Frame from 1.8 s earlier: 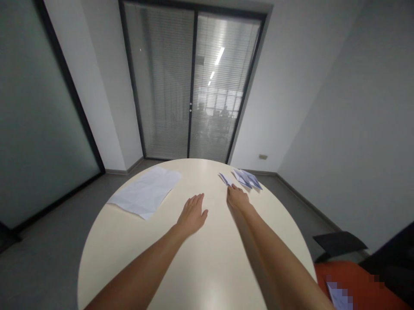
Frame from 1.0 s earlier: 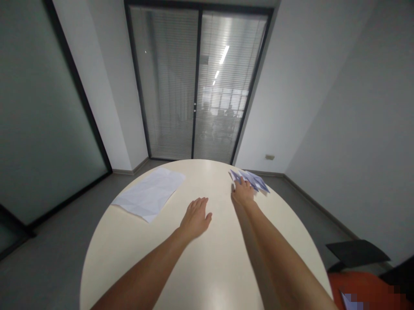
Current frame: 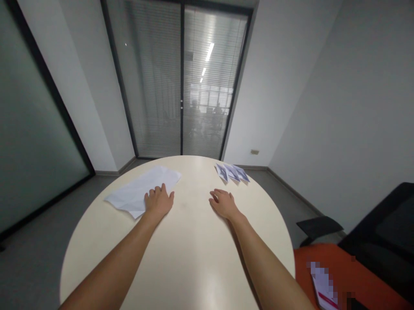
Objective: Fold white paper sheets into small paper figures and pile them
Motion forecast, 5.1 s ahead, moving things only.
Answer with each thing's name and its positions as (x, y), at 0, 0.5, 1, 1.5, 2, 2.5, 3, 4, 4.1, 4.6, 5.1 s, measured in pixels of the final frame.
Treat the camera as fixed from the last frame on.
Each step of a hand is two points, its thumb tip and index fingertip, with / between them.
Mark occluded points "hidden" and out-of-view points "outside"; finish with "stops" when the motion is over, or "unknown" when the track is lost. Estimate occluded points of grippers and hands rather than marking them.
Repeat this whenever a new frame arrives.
white paper sheet: (145, 189) (173, 189) (183, 191) (186, 184) (188, 182) (195, 175) (194, 195) (205, 237) (206, 236) (202, 234) (201, 234)
left hand: (172, 193)/(164, 187) (182, 199)/(183, 195) (190, 211)/(191, 200) (180, 191)/(184, 190) (171, 180)/(176, 178) (172, 176)/(172, 174) (175, 188)/(173, 182) (199, 226)/(198, 205) (201, 226)/(199, 205) (198, 215)/(195, 204) (192, 206)/(192, 194)
right hand: (211, 199)/(210, 195) (211, 198)/(210, 190) (210, 195)/(206, 191) (212, 186)/(211, 184) (214, 185)/(214, 180) (214, 186)/(217, 174) (210, 187)/(214, 183) (198, 201)/(196, 194) (197, 202)/(195, 195) (205, 201)/(210, 191) (205, 199)/(207, 190)

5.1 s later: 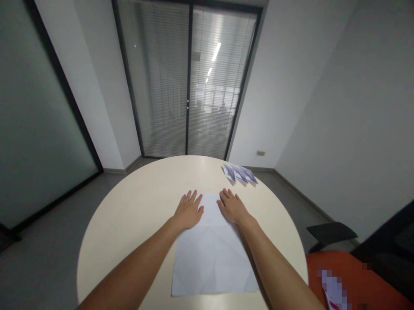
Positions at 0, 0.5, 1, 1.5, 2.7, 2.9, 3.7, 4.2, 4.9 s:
white paper sheet: (211, 236) (206, 232) (206, 225) (203, 218) (201, 201) (203, 199) (200, 195) stops
left hand: (203, 207)/(202, 196) (198, 202)/(197, 192) (201, 206)/(202, 196) (194, 200)/(192, 191) (195, 202)/(196, 191) (203, 208)/(202, 197) (197, 203)/(197, 193) (197, 202)/(197, 192) (200, 217)/(201, 199)
right hand: (216, 201)/(218, 192) (209, 206)/(213, 193) (206, 204)/(205, 194) (207, 205)/(208, 194) (208, 203)/(214, 192) (210, 201)/(215, 191) (211, 201)/(216, 191) (203, 208)/(206, 195) (209, 210)/(211, 196)

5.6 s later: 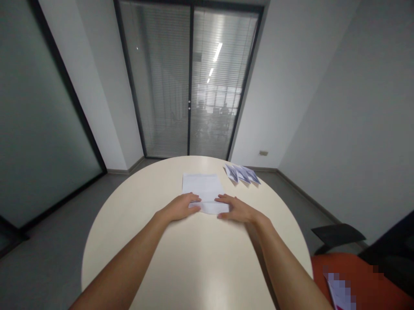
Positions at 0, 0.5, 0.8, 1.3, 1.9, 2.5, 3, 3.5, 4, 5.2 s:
white paper sheet: (204, 194) (205, 190) (206, 190) (207, 190) (208, 191) (208, 193) (208, 194) (208, 197) (209, 203) (210, 203)
left hand: (200, 208)/(201, 201) (195, 196)/(196, 196) (193, 195)/(193, 192) (193, 192)/(192, 190) (192, 191)/(192, 187) (194, 203)/(192, 203) (193, 197)/(191, 195) (190, 196)/(188, 184) (189, 193)/(189, 197) (194, 195)/(194, 181)
right hand: (219, 218)/(216, 199) (225, 196)/(224, 198) (226, 194)/(226, 196) (225, 199)/(225, 194) (226, 196)/(228, 193) (227, 196)/(228, 192) (227, 196)/(227, 190) (228, 197)/(229, 187) (228, 194)/(227, 192) (229, 189)/(228, 196)

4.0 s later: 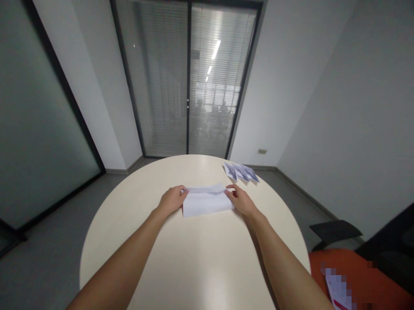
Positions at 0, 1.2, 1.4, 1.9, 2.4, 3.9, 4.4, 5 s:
white paper sheet: (208, 201) (209, 201) (209, 201) (206, 204) (206, 205) (203, 201) (205, 197) (205, 192)
left hand: (187, 191)/(187, 195) (193, 193)/(192, 179) (202, 203)/(202, 188) (206, 208)/(204, 194) (203, 205)/(203, 194) (199, 199)/(200, 192) (208, 212)/(210, 201) (201, 198)/(202, 201)
right hand: (227, 191)/(226, 189) (228, 187)/(227, 193) (228, 188)/(226, 186) (207, 204)/(205, 193) (208, 203)/(205, 192) (206, 218)/(204, 199) (211, 212)/(208, 198) (218, 198)/(216, 201)

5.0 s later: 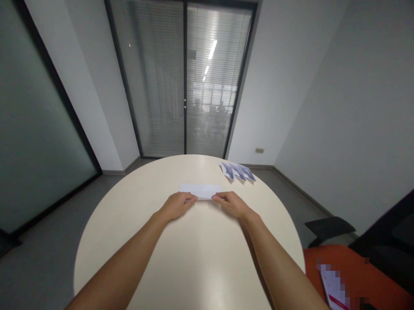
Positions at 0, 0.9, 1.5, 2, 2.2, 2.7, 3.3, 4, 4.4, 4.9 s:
white paper sheet: (201, 192) (207, 192) (206, 210) (200, 205) (202, 207) (202, 206) (199, 207) (202, 207) (200, 204) (204, 205)
left hand: (196, 198)/(198, 201) (191, 185)/(191, 196) (200, 210)/(203, 197) (200, 210)/(197, 196) (205, 213)/(199, 194) (199, 205)/(195, 196) (193, 199)/(192, 190) (196, 202)/(193, 192) (195, 199)/(192, 191) (199, 206)/(197, 194)
right hand: (214, 198)/(212, 201) (224, 183)/(228, 174) (217, 190)/(221, 179) (220, 199)/(217, 190) (209, 200)/(205, 193) (208, 204)/(204, 195) (193, 226)/(194, 200) (203, 211)/(208, 195) (202, 211)/(202, 196) (209, 205)/(205, 196)

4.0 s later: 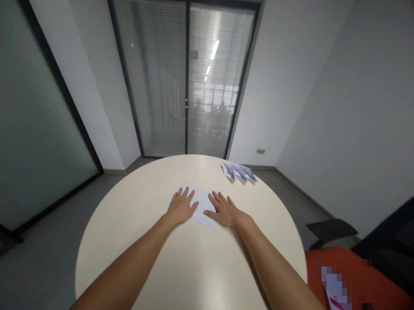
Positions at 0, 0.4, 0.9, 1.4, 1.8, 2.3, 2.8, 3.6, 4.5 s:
white paper sheet: (202, 208) (201, 204) (204, 205) (203, 205) (202, 198) (200, 196) (200, 195) (206, 202) (210, 213)
left hand: (197, 202)/(194, 192) (195, 199)/(193, 191) (200, 206)/(198, 194) (199, 204)/(198, 193) (201, 205)/(199, 194) (195, 201)/(194, 191) (201, 206)/(202, 195) (203, 210)/(205, 204) (207, 218)/(208, 204)
right hand: (204, 211)/(209, 195) (203, 211)/(203, 197) (210, 206)/(206, 196) (207, 206)/(204, 195) (204, 209)/(206, 195) (204, 212)/(205, 196) unknown

